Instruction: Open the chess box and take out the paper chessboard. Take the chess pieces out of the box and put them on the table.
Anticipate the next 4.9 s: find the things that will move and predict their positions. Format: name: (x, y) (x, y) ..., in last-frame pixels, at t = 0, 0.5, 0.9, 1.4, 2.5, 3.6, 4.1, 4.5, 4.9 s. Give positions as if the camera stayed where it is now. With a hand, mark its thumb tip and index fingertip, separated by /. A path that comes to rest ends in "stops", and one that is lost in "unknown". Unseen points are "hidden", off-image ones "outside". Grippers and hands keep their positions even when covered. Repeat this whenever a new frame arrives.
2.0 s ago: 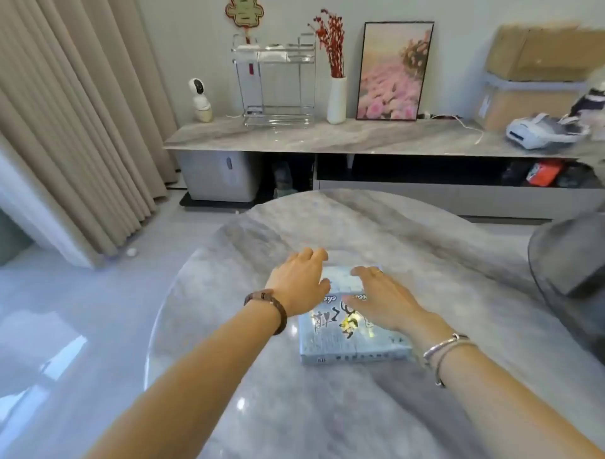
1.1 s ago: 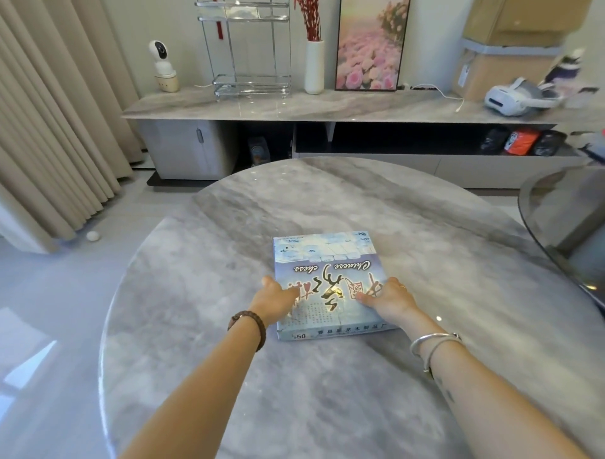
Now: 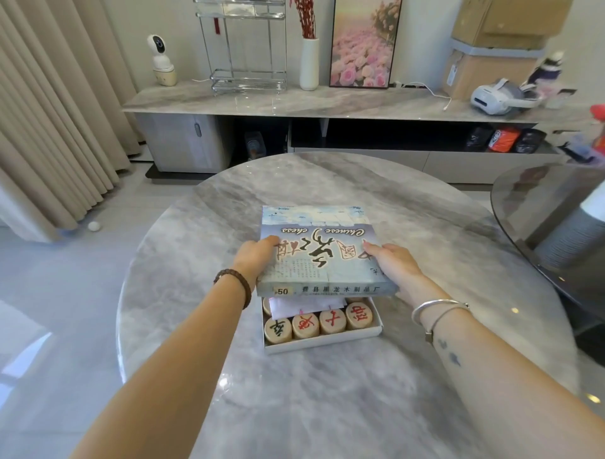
blue Chinese chess box lid: (321, 249) (391, 236) (415, 251) (422, 255) (419, 254) (419, 254) (417, 252) (361, 214) (288, 208)
folded paper chessboard: (307, 304) (307, 304) (307, 304) (306, 276) (298, 279) (198, 283) stops
left hand: (279, 239)/(282, 251) (330, 248)/(319, 242) (345, 280)/(344, 248) (345, 299)/(338, 264) (290, 252)/(293, 239) (233, 281)/(234, 262) (306, 259)/(312, 244) (307, 246)/(307, 230) (292, 214)/(292, 211)
right hand: (359, 242)/(362, 255) (424, 252)/(418, 265) (438, 273)/(447, 289) (420, 278)/(444, 292) (318, 266)/(312, 258) (310, 251)/(311, 242) (387, 283)/(400, 262) (365, 231)/(362, 213) (293, 227)/(296, 207)

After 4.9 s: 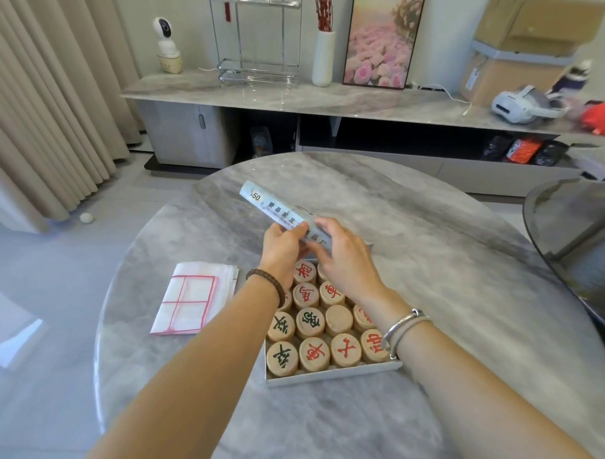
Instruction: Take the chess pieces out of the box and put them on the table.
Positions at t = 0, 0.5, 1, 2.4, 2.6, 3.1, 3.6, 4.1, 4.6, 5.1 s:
blue Chinese chess box lid: (301, 218) (308, 172) (284, 190) (244, 214) stops
wooden piece, blank face: (280, 275) (280, 275) (280, 275) (280, 275) (281, 274) (284, 272) (357, 266) hidden hidden hidden
wooden piece, red elephant: (304, 271) (304, 271) (304, 271) (304, 271) (300, 269) (312, 251) (386, 275) (414, 299) hidden hidden
left hand: (305, 224)/(305, 221) (279, 206)/(282, 212) (237, 237)/(228, 231) (290, 276)/(280, 260) (286, 274)/(273, 254) (287, 274)/(271, 257) (359, 268)/(338, 246) (394, 284)/(374, 247) (345, 276)/(331, 257) (348, 278)/(326, 260)
right hand: (307, 241)/(311, 217) (367, 189)/(352, 162) (319, 210)/(319, 211) (297, 276)/(310, 257) (292, 275)/(309, 262) (300, 259)/(322, 241) (378, 275)/(394, 267) (416, 281)/(414, 291) (360, 264)/(366, 246) (353, 274)/(366, 258)

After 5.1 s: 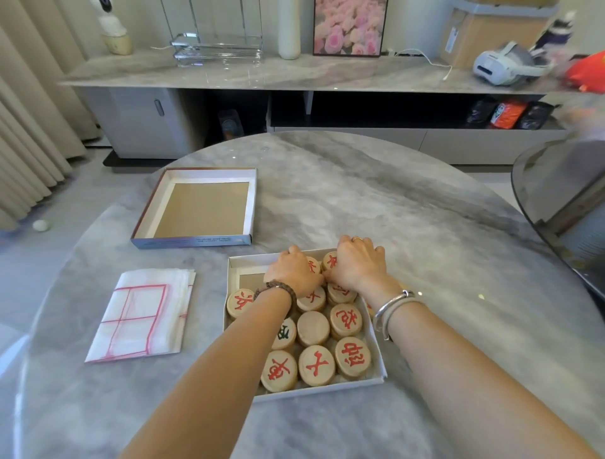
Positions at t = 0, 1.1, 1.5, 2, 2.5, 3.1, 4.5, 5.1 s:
wooden piece, red cannon: (311, 265) (325, 269) (352, 244) (353, 244) (342, 226) stops
wooden piece, red elephant: (332, 260) (396, 255) (399, 255) stops
wooden piece, red horse: (342, 290) (342, 290) (342, 290) (339, 283) (336, 281) hidden (327, 232) (327, 232)
wooden piece, blank face: (313, 326) (313, 326) (313, 326) (313, 326) (313, 326) (313, 326) (311, 330) (336, 274)
left hand: (321, 272)/(295, 253) (326, 281)/(318, 254) (365, 250)/(352, 238) (343, 298)/(336, 265) (338, 304)/(338, 264) (321, 258)/(316, 254) (297, 295)/(292, 278) (313, 260)/(302, 248)
right hand: (326, 267)/(340, 246) (383, 261)/(402, 246) (368, 231)/(371, 225) (355, 237)/(364, 235) (340, 270)/(333, 250) (316, 263)/(326, 249) (331, 337)/(298, 305) (335, 287)/(332, 253)

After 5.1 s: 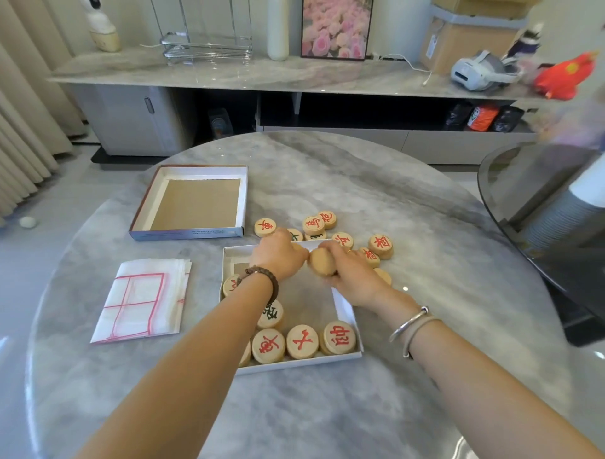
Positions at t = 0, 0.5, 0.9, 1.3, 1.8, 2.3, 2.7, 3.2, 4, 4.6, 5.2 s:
wooden piece, blank face: (322, 261) (405, 275) (403, 271) stops
wooden piece, black soldier: (234, 349) (234, 349) (234, 349) (234, 349) (234, 349) (234, 349) (234, 349) (234, 349) (257, 350) (273, 348) (273, 348)
wooden piece, red advisor: (302, 341) (302, 341) (301, 342) (300, 343) (333, 352) (368, 360) (397, 368) stops
wooden piece, red general: (338, 337) (338, 337) (338, 337) (340, 320) (342, 298) (421, 323) (418, 322) stops
left hand: (301, 249)/(291, 239) (389, 306)/(394, 276) (357, 275)/(356, 249) (309, 345)/(306, 315) (324, 322)/(318, 303) (406, 326)/(395, 307) (323, 282)/(319, 260) (261, 293)/(254, 263) (261, 318)/(258, 287) (264, 308)/(269, 291) (266, 292)/(283, 269)
right hand: (321, 273)/(318, 243) (395, 273)/(414, 276) (371, 258)/(379, 240) (314, 353)/(303, 317) (337, 296)/(340, 276) (404, 303)/(414, 315) (356, 279)/(370, 256) (239, 349)/(257, 293) (270, 355)/(259, 304) (297, 316)/(287, 284) (297, 295)/(287, 272)

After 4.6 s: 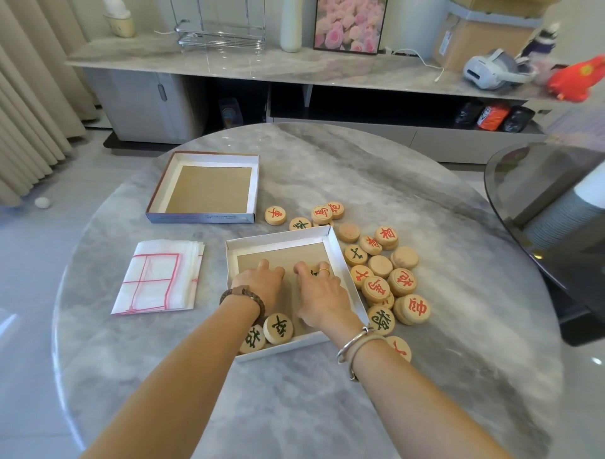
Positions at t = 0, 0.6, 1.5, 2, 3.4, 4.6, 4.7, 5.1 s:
white chess box tray: (291, 289) (291, 289) (291, 289) (291, 289) (291, 289) (288, 299) (288, 297) (275, 305)
wooden piece, black cannon: (251, 339) (251, 339) (251, 339) (251, 339) (251, 339) (245, 354) (258, 341) (365, 264)
left hand: (272, 290)/(278, 275) (275, 276)/(292, 255) (274, 265)/(284, 245) (400, 258)/(405, 236) (399, 256)/(400, 240) (260, 296)/(266, 281) (264, 295)/(265, 278) (270, 295)/(264, 271)
right hand: (304, 299)/(295, 269) (305, 279)/(296, 258) (306, 271)/(299, 255) (415, 262)/(417, 248) (452, 277)/(461, 260) (244, 365)/(249, 339) (257, 348)/(262, 327) (363, 255)/(372, 254)

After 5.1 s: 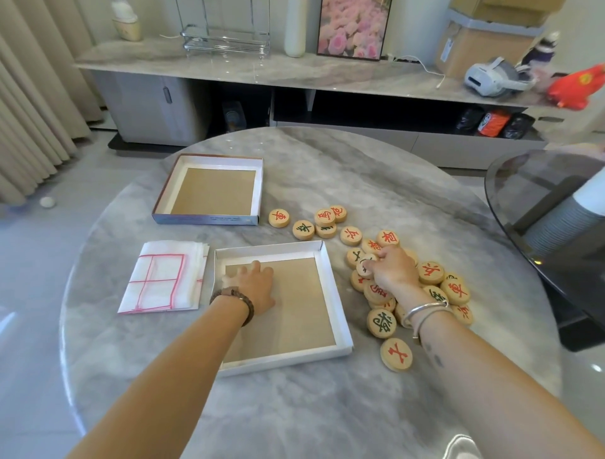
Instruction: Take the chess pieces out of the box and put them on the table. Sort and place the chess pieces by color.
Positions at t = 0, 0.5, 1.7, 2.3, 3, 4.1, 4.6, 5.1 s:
blue Chinese chess box lid: (212, 189) (212, 189) (212, 189) (212, 189) (212, 189) (243, 164) (181, 245) (182, 252)
white chess box tray: (278, 307) (277, 307) (212, 285) (139, 273) stops
folded paper chessboard: (165, 276) (165, 276) (116, 271) (150, 221) (288, 282) (274, 280) stops
left hand: (273, 297)/(267, 273) (241, 264)/(252, 248) (148, 254)/(155, 244) (171, 228)/(178, 185) (252, 247)/(252, 234) (209, 125)/(214, 113) (104, 237)/(105, 252) (78, 250)/(85, 264)
right hand: (365, 259)/(374, 257) (309, 259)/(312, 246) (270, 264)/(262, 264) (219, 247)/(213, 265) (313, 252)/(327, 247) (257, 193)/(233, 208) (188, 263)/(201, 278) (212, 253)/(211, 267)

